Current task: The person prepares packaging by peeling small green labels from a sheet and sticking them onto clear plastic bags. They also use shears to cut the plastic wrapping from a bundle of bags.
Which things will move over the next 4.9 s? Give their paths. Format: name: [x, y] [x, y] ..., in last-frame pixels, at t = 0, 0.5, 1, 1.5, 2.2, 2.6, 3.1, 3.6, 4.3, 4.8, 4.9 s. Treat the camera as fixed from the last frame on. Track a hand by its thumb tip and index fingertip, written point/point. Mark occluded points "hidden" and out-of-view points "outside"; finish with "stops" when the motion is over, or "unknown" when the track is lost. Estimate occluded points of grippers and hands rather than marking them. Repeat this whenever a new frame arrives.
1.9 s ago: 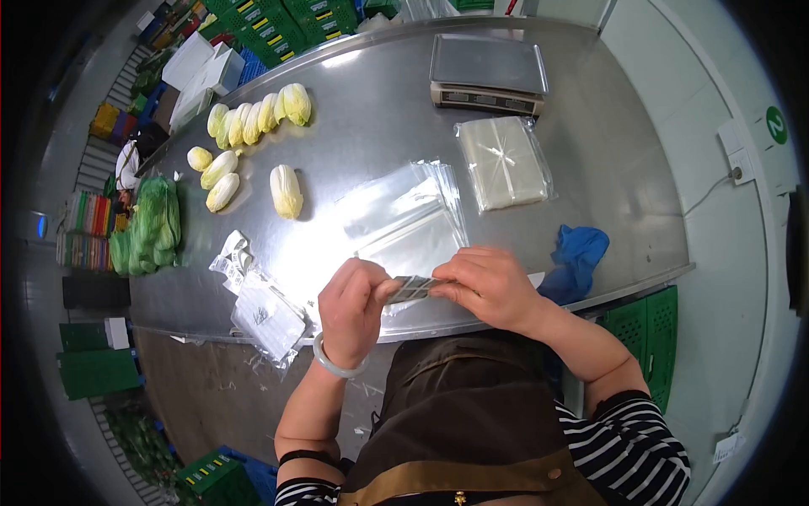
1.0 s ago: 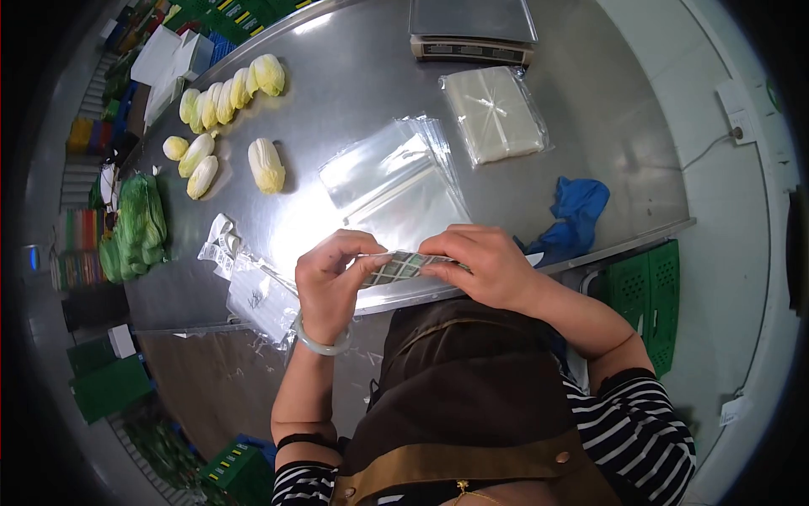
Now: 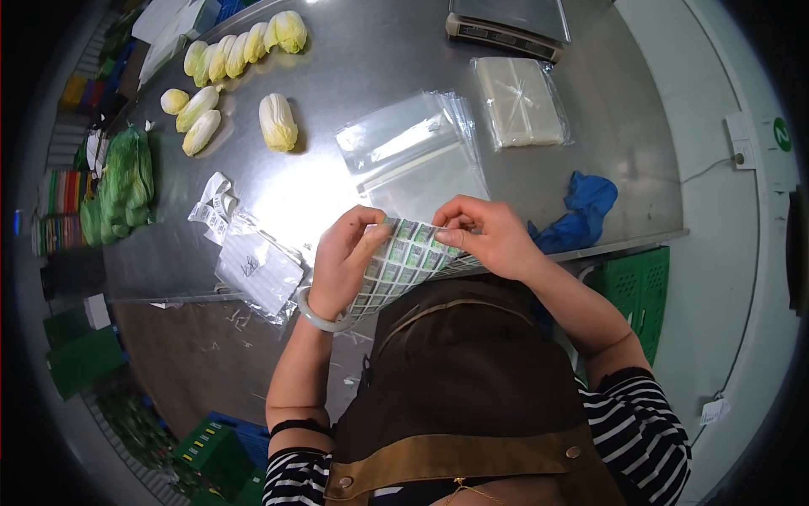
sheet of green labels: [402, 263] [376, 261] [376, 254] [365, 251] [307, 215] [307, 215] [307, 215] [313, 230] [308, 219] [325, 208] [329, 206]
left hand: [386, 227]/[386, 229] [366, 224]/[365, 228] [366, 218]/[367, 225] [352, 199]/[351, 207] [382, 204]/[384, 197] [363, 167]/[370, 174] [406, 213]/[402, 209] [323, 174]/[325, 157] [320, 190]/[317, 181] [318, 195]/[311, 185] [316, 193]/[308, 186]
right hand: [439, 240]/[436, 228] [395, 227]/[392, 208] [381, 217]/[382, 209] [392, 215]/[392, 208] [460, 181]/[473, 179] [467, 166]/[474, 164] [466, 176]/[473, 170] [441, 184]/[446, 176] [332, 198]/[339, 188] [340, 198]/[345, 186] [347, 200]/[351, 184]

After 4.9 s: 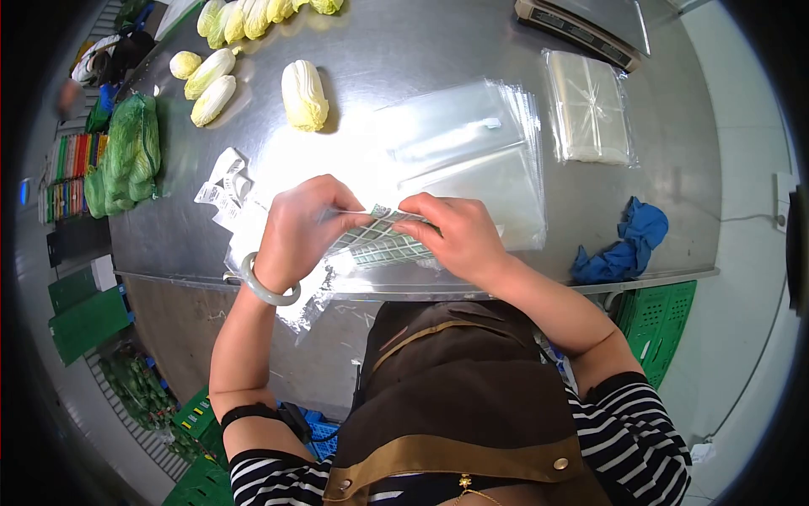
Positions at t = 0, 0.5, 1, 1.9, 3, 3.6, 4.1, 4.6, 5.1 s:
sheet of green labels: [379, 242] [391, 288] [395, 286] [387, 294] [311, 226] [311, 226] [311, 226] [311, 226] [309, 239]
small green labels: hidden hidden hidden hidden [541, 210] [534, 199] [534, 183] hidden hidden
left hand: [360, 220]/[350, 210] [389, 248]/[377, 228] [373, 241]/[365, 238] [405, 226]/[400, 221] [421, 190]/[422, 192] [381, 163]/[386, 166] [414, 181]/[422, 187] [445, 220]/[442, 222] [336, 216]/[347, 206]
right hand: [401, 229]/[407, 208] [423, 261]/[423, 225] [445, 262]/[451, 239] [423, 222]/[429, 219] [535, 192]/[538, 196] [534, 190]/[541, 179] [534, 181]/[542, 168] [528, 177]/[539, 166] [468, 235]/[473, 197]

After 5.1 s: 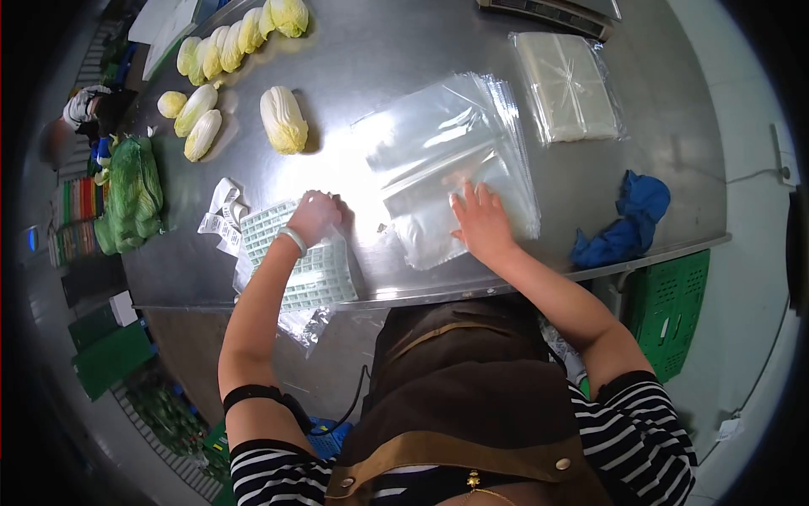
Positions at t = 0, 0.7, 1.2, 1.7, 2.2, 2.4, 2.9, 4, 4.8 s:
sheet of green labels: [301, 257] [363, 268] [368, 277] [377, 282] [373, 283] [382, 278] [394, 275] [308, 260] [308, 260]
small green labels: hidden hidden hidden hidden hidden hidden hidden [497, 190] [518, 185]
left hand: [327, 231]/[336, 220] [355, 227]/[355, 212] [351, 236]/[343, 237] [368, 233]/[364, 225] [368, 224]/[363, 219] [383, 221]/[380, 216] [397, 228]/[395, 219] [432, 241]/[432, 231] [399, 197]/[401, 197]
right hand: [457, 233]/[457, 195] [391, 233]/[395, 225] [411, 245]/[410, 228] [426, 251]/[419, 226] [440, 247]/[444, 228] [439, 243]/[446, 216] [419, 226]/[428, 219] [496, 186]/[506, 182] [508, 170]/[513, 162]

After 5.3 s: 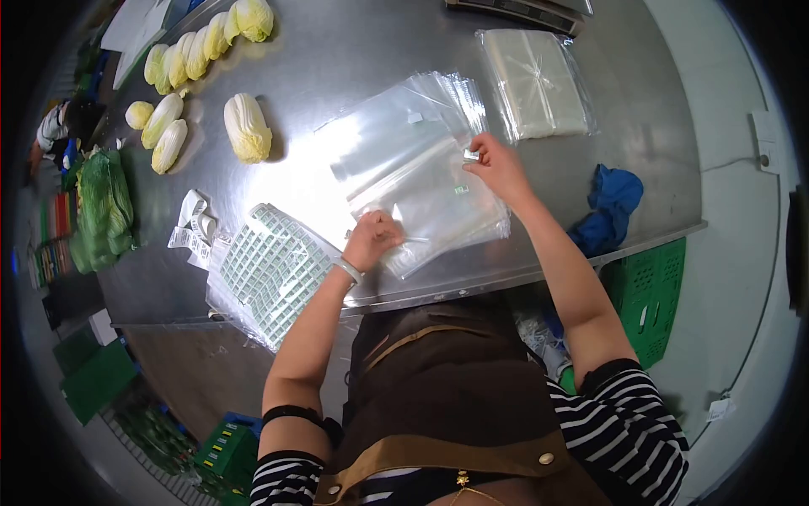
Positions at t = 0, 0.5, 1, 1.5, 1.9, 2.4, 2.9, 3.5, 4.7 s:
sheet of green labels: [278, 272] [278, 272] [278, 272] [278, 272] [278, 272] [278, 272] [278, 272] [278, 272] [329, 275]
left hand: [399, 239]/[397, 233] [402, 246]/[400, 234] [404, 234]/[401, 228] [309, 193]/[314, 194] [347, 200]/[324, 193] [354, 198]/[326, 191] [355, 206]/[326, 192] [356, 202]/[334, 180] [363, 239]/[360, 227]
right hand: [466, 170]/[472, 149] [466, 173]/[464, 162] [454, 186]/[458, 174] [468, 173]/[478, 153] [431, 145]/[433, 119] [449, 120]/[455, 90] [441, 118]/[443, 94] [463, 123]/[474, 95] [384, 245]/[384, 234]

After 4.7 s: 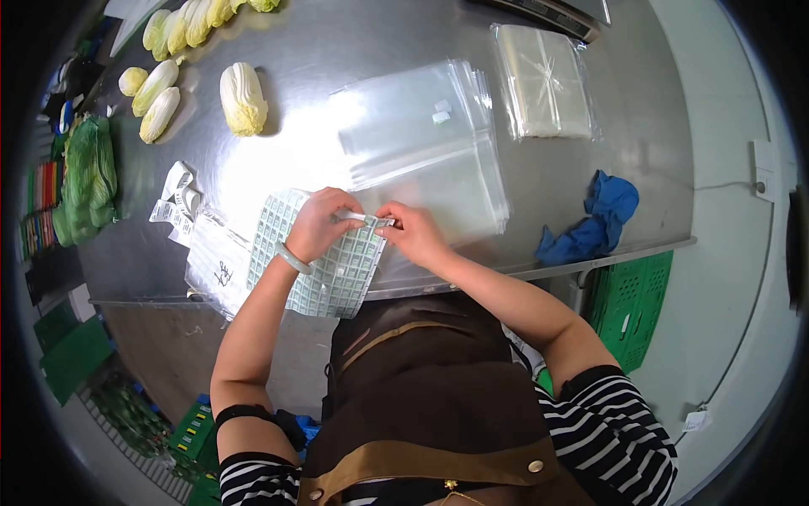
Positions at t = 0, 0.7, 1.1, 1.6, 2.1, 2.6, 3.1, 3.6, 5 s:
sheet of green labels: [322, 259] [334, 261] [308, 269] [316, 244] [316, 244] [292, 252] [340, 259] [370, 267] [376, 277]
small green labels: hidden hidden [449, 203] [484, 183] [484, 171] hidden hidden hidden hidden
left hand: [358, 223]/[355, 211] [365, 233]/[359, 228] [344, 226]/[339, 226] [382, 194]/[387, 199] [400, 223]/[399, 218] [298, 204]/[298, 185] [316, 219]/[305, 212] [339, 226]/[329, 223] [351, 233]/[343, 226]
right hand: [378, 231]/[379, 220] [383, 235]/[385, 223] [449, 208]/[455, 203] [492, 172]/[501, 167] [487, 172]/[499, 166] [429, 203]/[430, 168] [356, 226]/[367, 181] [379, 218]/[393, 220] [425, 226]/[450, 223]

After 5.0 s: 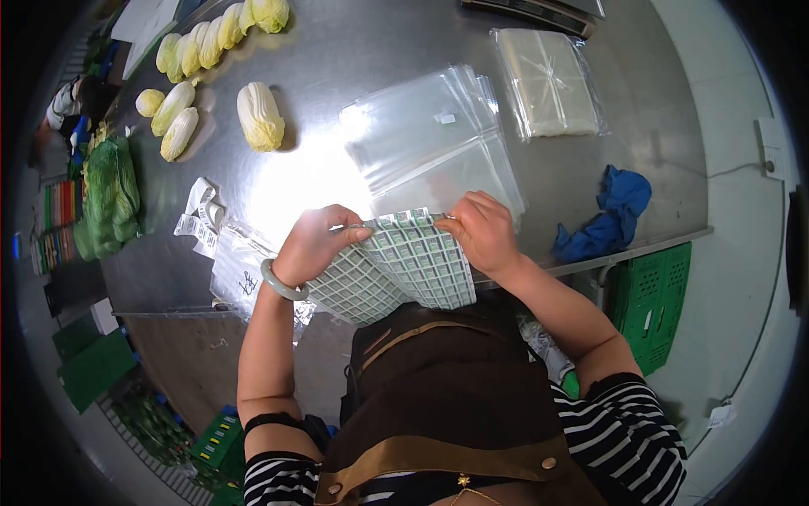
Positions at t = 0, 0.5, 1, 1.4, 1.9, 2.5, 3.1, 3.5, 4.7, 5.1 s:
sheet of green labels: [386, 268] [373, 275] [340, 290] [320, 276] [293, 255] stops
small green labels: hidden hidden [437, 224] [495, 218] [483, 192] [482, 190] [486, 172] [489, 165] [483, 190] hidden
left hand: [367, 236]/[359, 230] [370, 235]/[364, 222] [350, 224]/[348, 211] [316, 220]/[315, 212] [413, 238]/[412, 229] [417, 230]/[414, 227] [318, 188]/[319, 188] [413, 234]/[410, 229] [420, 228]/[419, 203] [423, 245]/[422, 229]
right hand: [436, 225]/[460, 221] [401, 238]/[400, 206] [437, 206]/[446, 193] [488, 202]/[494, 200] [485, 191]/[501, 183] [484, 188]/[497, 177] [486, 185]/[490, 170] [488, 176]/[494, 160] [486, 186]/[491, 180] [484, 187]/[485, 177]

